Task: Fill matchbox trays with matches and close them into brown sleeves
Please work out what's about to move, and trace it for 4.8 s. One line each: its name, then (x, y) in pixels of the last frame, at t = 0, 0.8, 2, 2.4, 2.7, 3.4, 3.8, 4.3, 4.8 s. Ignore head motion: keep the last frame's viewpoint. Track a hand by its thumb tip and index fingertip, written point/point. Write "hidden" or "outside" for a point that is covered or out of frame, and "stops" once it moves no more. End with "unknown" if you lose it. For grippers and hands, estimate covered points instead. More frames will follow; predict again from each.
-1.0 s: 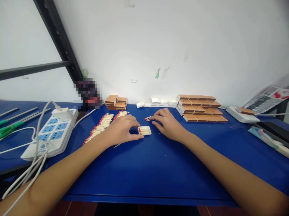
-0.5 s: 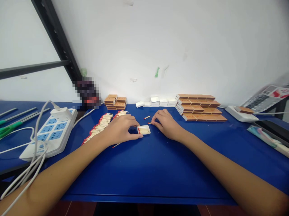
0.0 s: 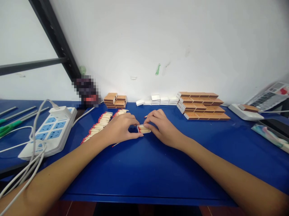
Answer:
white matchbox tray: (144, 129) (145, 129) (143, 127) (143, 127) (134, 113) (128, 107) (130, 109) (131, 114) (134, 116)
red-tipped matchstick: (146, 116) (148, 118) (148, 119) (143, 125) hidden hidden hidden hidden hidden
red-tipped matchstick: (116, 144) (116, 144) (116, 144) (116, 144) (116, 144) (116, 144) (109, 137) (128, 120) (132, 114)
left hand: (142, 135)/(139, 130) (143, 135)/(140, 130) (142, 133)/(138, 128) (143, 132)/(138, 127) (134, 120)/(130, 115) (126, 111)/(122, 109) (127, 113)/(123, 110) (128, 118)/(126, 113) (132, 121)/(129, 115)
right hand: (146, 125)/(145, 127) (150, 118)/(150, 118) (150, 118)/(152, 121) (145, 124)/(146, 126) (145, 122)/(144, 122) (112, 136)/(115, 138) (113, 135)/(115, 138) (131, 119)/(132, 121) (135, 115)/(135, 118)

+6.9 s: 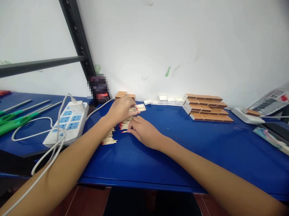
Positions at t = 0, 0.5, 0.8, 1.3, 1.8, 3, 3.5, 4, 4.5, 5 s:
white matchbox tray: (140, 108) (140, 110) (145, 116) (145, 117) (141, 108) (138, 110) (143, 113) (140, 108) stops
red-tipped matchstick: (125, 131) (142, 114) (145, 113) (145, 115) hidden hidden hidden hidden hidden hidden
red-tipped matchstick: hidden hidden hidden hidden hidden (133, 124) (143, 113) hidden hidden hidden
red-tipped matchstick: hidden hidden hidden hidden hidden hidden hidden hidden (124, 130) (135, 120)
left hand: (138, 112)/(134, 110) (137, 114)/(134, 110) (142, 120)/(139, 115) (143, 120)/(140, 115) (138, 111)/(136, 108) (135, 113)/(133, 110) (139, 117)/(138, 111) (138, 111)/(136, 108) (139, 111)/(136, 108) (136, 111)/(135, 108)
right hand: (128, 130)/(130, 132) (146, 113)/(147, 115) (146, 112)/(147, 113) (147, 113)/(146, 115) (135, 122)/(135, 123) (135, 122)/(137, 123) (147, 112)/(147, 114) (138, 119)/(138, 120) (128, 130)/(129, 131) (138, 119)/(140, 120)

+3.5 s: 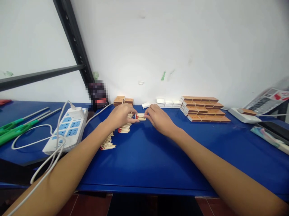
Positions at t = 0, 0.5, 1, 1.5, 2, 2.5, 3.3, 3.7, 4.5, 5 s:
white matchbox tray: (141, 117) (138, 111) (139, 111) (138, 111) (140, 116) (142, 116) (138, 109) stops
red-tipped matchstick: hidden hidden (123, 135) (133, 123) (143, 113) (142, 114) hidden hidden hidden hidden
left hand: (138, 121)/(137, 115) (136, 115)/(134, 112) (137, 114)/(134, 112) (134, 115)/(133, 112) (137, 121)/(136, 114) (140, 120)/(138, 115) (138, 113)/(134, 111) stops
right hand: (145, 115)/(145, 117) (136, 122)/(137, 124) (127, 134)/(128, 135) (137, 122)/(138, 124) (148, 112)/(148, 114) (146, 113)/(146, 116) (126, 132)/(127, 134) (126, 133)/(127, 135) (126, 133)/(126, 133) (129, 132)/(130, 132)

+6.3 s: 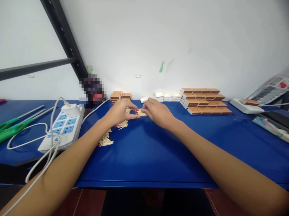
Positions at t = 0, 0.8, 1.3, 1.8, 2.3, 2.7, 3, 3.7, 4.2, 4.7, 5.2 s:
white matchbox tray: (142, 112) (136, 106) (136, 107) (136, 107) (136, 107) (140, 112) (141, 113) (137, 106) (138, 107) (137, 110) (139, 111)
red-tipped matchstick: hidden (122, 130) (125, 131) (125, 132) (126, 132) (140, 109) (140, 110) hidden hidden hidden hidden
red-tipped matchstick: hidden hidden (122, 128) (122, 128) (122, 128) (122, 128) (122, 128) (122, 128) (118, 131) (136, 113) (138, 110)
left hand: (140, 117)/(138, 113) (135, 109)/(131, 107) (134, 110)/(131, 108) (134, 111)/(132, 108) (134, 112)/(131, 107) (138, 116)/(136, 111) (140, 116)/(138, 112) (137, 110)/(133, 109) (138, 111)/(133, 110) (134, 113)/(132, 110) (138, 116)/(137, 111)
right hand: (142, 109)/(144, 110) (125, 129)/(125, 129) (127, 128)/(129, 129) (127, 130)/(128, 131) (128, 131)/(130, 131) (145, 107)/(145, 109) (143, 110)/(144, 111) (130, 129)/(131, 129) (121, 132)/(125, 132) (140, 113)/(142, 114) (143, 111)/(143, 112)

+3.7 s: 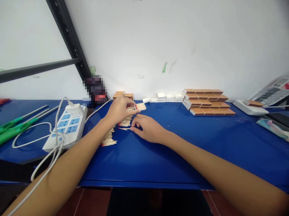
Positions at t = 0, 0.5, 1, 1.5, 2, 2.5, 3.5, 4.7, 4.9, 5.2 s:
red-tipped matchstick: (126, 128) (122, 131) (140, 113) (142, 110) hidden hidden hidden hidden hidden hidden
right hand: (133, 129)/(134, 129) (124, 132)/(128, 132) (143, 113)/(145, 114) (146, 112)/(146, 112) (145, 112)/(145, 112) (145, 112)/(143, 112) (145, 108)/(149, 115) (145, 107)/(145, 113) (137, 118)/(137, 120) (128, 129)/(127, 129)

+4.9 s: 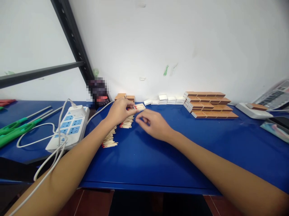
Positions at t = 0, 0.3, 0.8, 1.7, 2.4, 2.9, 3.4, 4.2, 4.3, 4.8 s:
white matchbox tray: (140, 107) (139, 106) (139, 106) (139, 107) (144, 115) (145, 116) (144, 118) (147, 122) (147, 122) (144, 112)
brown matchbox sleeve: hidden hidden hidden hidden hidden hidden hidden (128, 103) (128, 103) (164, 106)
red-tipped matchstick: hidden hidden hidden (126, 134) (144, 112) (144, 114) hidden hidden hidden hidden
left hand: (139, 110)/(135, 110) (138, 110)/(134, 109) (139, 110)/(135, 109) (139, 110)/(134, 110) (144, 119)/(141, 115) (145, 120)/(141, 116) (145, 121)/(141, 117) (146, 127)/(142, 123) (146, 127)/(142, 123) (143, 116)/(139, 113)
right hand: (137, 120)/(137, 122) (128, 130)/(127, 131) (131, 129)/(131, 131) (128, 133)/(131, 134) (148, 112)/(149, 113) (146, 114)/(147, 115) (149, 116)/(145, 118) (129, 104)/(133, 104) (129, 104)/(134, 104) (165, 101)/(168, 108)

